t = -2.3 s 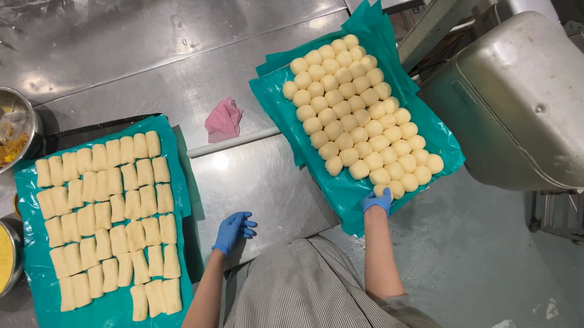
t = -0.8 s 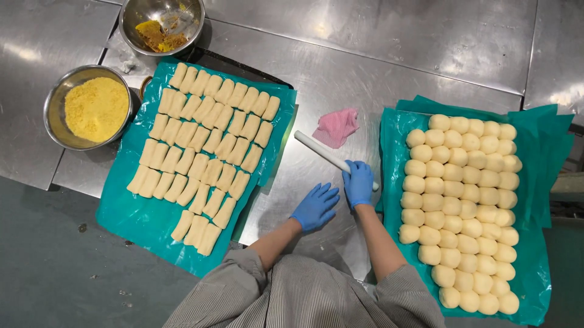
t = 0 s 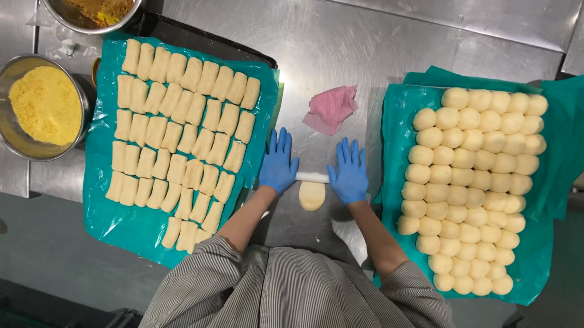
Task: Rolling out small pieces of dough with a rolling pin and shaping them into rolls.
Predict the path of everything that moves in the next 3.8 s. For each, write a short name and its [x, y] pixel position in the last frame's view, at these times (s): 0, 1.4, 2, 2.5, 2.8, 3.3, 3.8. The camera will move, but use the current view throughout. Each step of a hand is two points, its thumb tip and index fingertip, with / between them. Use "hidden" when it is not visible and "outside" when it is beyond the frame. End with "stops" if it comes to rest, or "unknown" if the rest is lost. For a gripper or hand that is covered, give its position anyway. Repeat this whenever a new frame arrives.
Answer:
white rolling pin: [313, 178] [312, 236] [312, 178] [319, 137] stops
pale dough piece: [312, 193] [315, 204] [310, 202] [308, 201] [310, 204] [313, 214] [313, 223]
left hand: [297, 160]/[288, 134] [295, 239]/[292, 218] [298, 155]/[285, 130] [309, 178]/[309, 159] [309, 191]/[312, 175] [314, 198]/[315, 179] [312, 212]/[314, 194]
right hand: [329, 164]/[343, 141] [330, 245]/[335, 231] [329, 162]/[344, 138] [316, 177]/[322, 158] [317, 187]/[316, 173] [318, 196]/[322, 177] [318, 214]/[319, 195]

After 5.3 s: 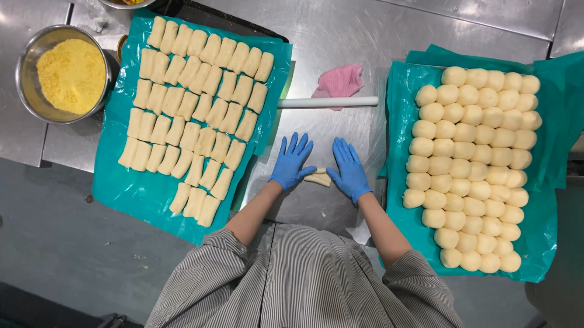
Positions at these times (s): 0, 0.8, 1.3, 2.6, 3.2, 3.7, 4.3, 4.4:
pale dough piece: [318, 178] [310, 192] [252, 193] [170, 196] stops
pale dough piece: [433, 218] [433, 218] [433, 218] [433, 218] [391, 190] [325, 176] hidden hidden
left hand: [316, 168]/[311, 141] [321, 198]/[315, 169] [253, 206]/[254, 186] [211, 168]/[204, 152] [319, 185]/[325, 177] [316, 169]/[318, 163] [333, 174]/[334, 156] [334, 175]/[333, 155]
right hand: [325, 168]/[335, 141] [323, 195]/[317, 188] [279, 222]/[272, 202] [431, 218]/[435, 216] [384, 190]/[396, 188] [321, 184]/[332, 177] [347, 111]/[346, 93] [344, 115]/[345, 97]

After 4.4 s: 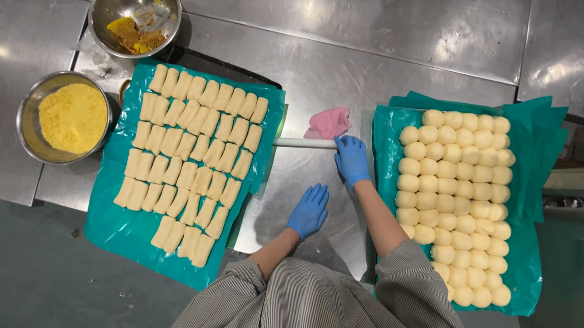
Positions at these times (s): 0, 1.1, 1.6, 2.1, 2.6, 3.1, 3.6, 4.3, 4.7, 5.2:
white rolling pin: [318, 143] [319, 179] [320, 185] [320, 206] [316, 237] [320, 215] [359, 187] stops
pale dough piece: hidden [318, 195] [317, 193] [320, 197] [319, 209] [318, 209] [316, 222] [323, 218] [325, 219] [319, 217]
left hand: [326, 211]/[326, 192] [304, 158]/[299, 136] [304, 163]/[302, 148] [308, 185]/[300, 160] [301, 233]/[297, 210] [297, 238]/[303, 225] [326, 202]/[325, 180] [325, 219]/[323, 197] [324, 213]/[321, 192] [315, 200]/[316, 194]
right hand: [336, 154]/[336, 138] [334, 168]/[343, 148] [326, 194]/[326, 183] [335, 192]/[349, 171] [330, 241]/[335, 225] [337, 234]/[341, 222] [345, 215]/[352, 201] [341, 214]/[350, 197] [335, 214]/[336, 197] [328, 206]/[328, 196]

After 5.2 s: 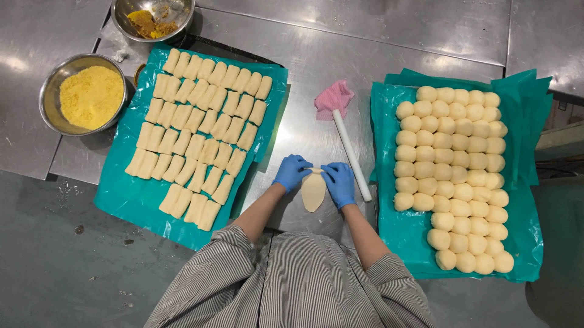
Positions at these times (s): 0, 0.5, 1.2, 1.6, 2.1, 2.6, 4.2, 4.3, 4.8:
pale dough piece: [313, 189] [312, 186] [315, 183] [316, 180] [315, 179] [319, 185] [169, 198] [169, 195] [146, 206]
left hand: [309, 172]/[311, 167] [313, 209]/[304, 170] [312, 195]/[303, 162] [314, 187]/[308, 158] [313, 186]/[311, 164] [311, 190]/[310, 183] [165, 196]/[163, 193] [163, 196]/[161, 193] [166, 180]/[157, 173]
right hand: [322, 176]/[323, 167] [310, 205]/[320, 177] [314, 193]/[330, 167] [318, 183]/[331, 160] [317, 186]/[322, 169] [316, 189]/[316, 180] unknown

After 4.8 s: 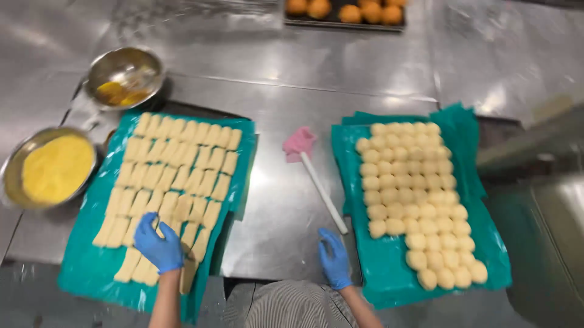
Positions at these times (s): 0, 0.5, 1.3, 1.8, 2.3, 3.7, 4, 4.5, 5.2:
white rolling pin: [324, 192] [324, 192] [324, 192] [324, 192] [337, 195] [313, 189] [312, 196] [310, 226] [319, 233]
pale dough piece: [416, 260] [416, 260] [385, 233] [309, 226] hidden [305, 204] [306, 197] [309, 208] [309, 215]
left hand: [167, 225]/[159, 219] [300, 225]/[299, 225] [304, 223]/[306, 215] [303, 227]/[301, 216] [318, 225]/[319, 208] [295, 168]/[293, 156] [297, 180]/[288, 160] [292, 222]/[283, 199] [291, 235]/[289, 216]
right hand: [322, 245]/[323, 233] [415, 269]/[418, 270] [380, 241]/[391, 242] [309, 232]/[318, 216] [339, 216]/[345, 205] [314, 199]/[310, 189] [323, 185]/[324, 174] [318, 226]/[330, 204] [328, 256]/[331, 243]

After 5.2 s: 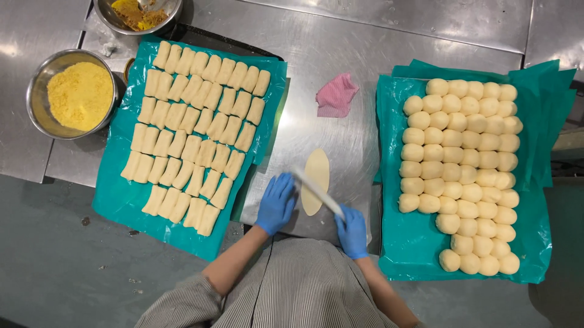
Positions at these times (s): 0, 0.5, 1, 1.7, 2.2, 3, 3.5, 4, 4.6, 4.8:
white rolling pin: [324, 199] [373, 180] stops
pale dough piece: [315, 181] [316, 195] [316, 192] [318, 189] [316, 186] [317, 182] [318, 181] [317, 182] [290, 209] [267, 206]
left hand: [295, 200]/[294, 180] [325, 174]/[322, 153] [319, 174]/[319, 154] [312, 211]/[313, 184] [315, 211]/[308, 172] [316, 197]/[307, 160] [314, 194]/[314, 173] [315, 188]/[313, 175] [292, 205]/[298, 199] [261, 210]/[268, 198]
right hand: [332, 220]/[337, 207] [351, 203]/[362, 187] [324, 172]/[330, 152] [324, 203]/[329, 180] [315, 204]/[332, 175] [317, 196]/[333, 166] [319, 189]/[324, 173] [318, 186]/[321, 174] [301, 208]/[293, 202] [280, 217]/[270, 204]

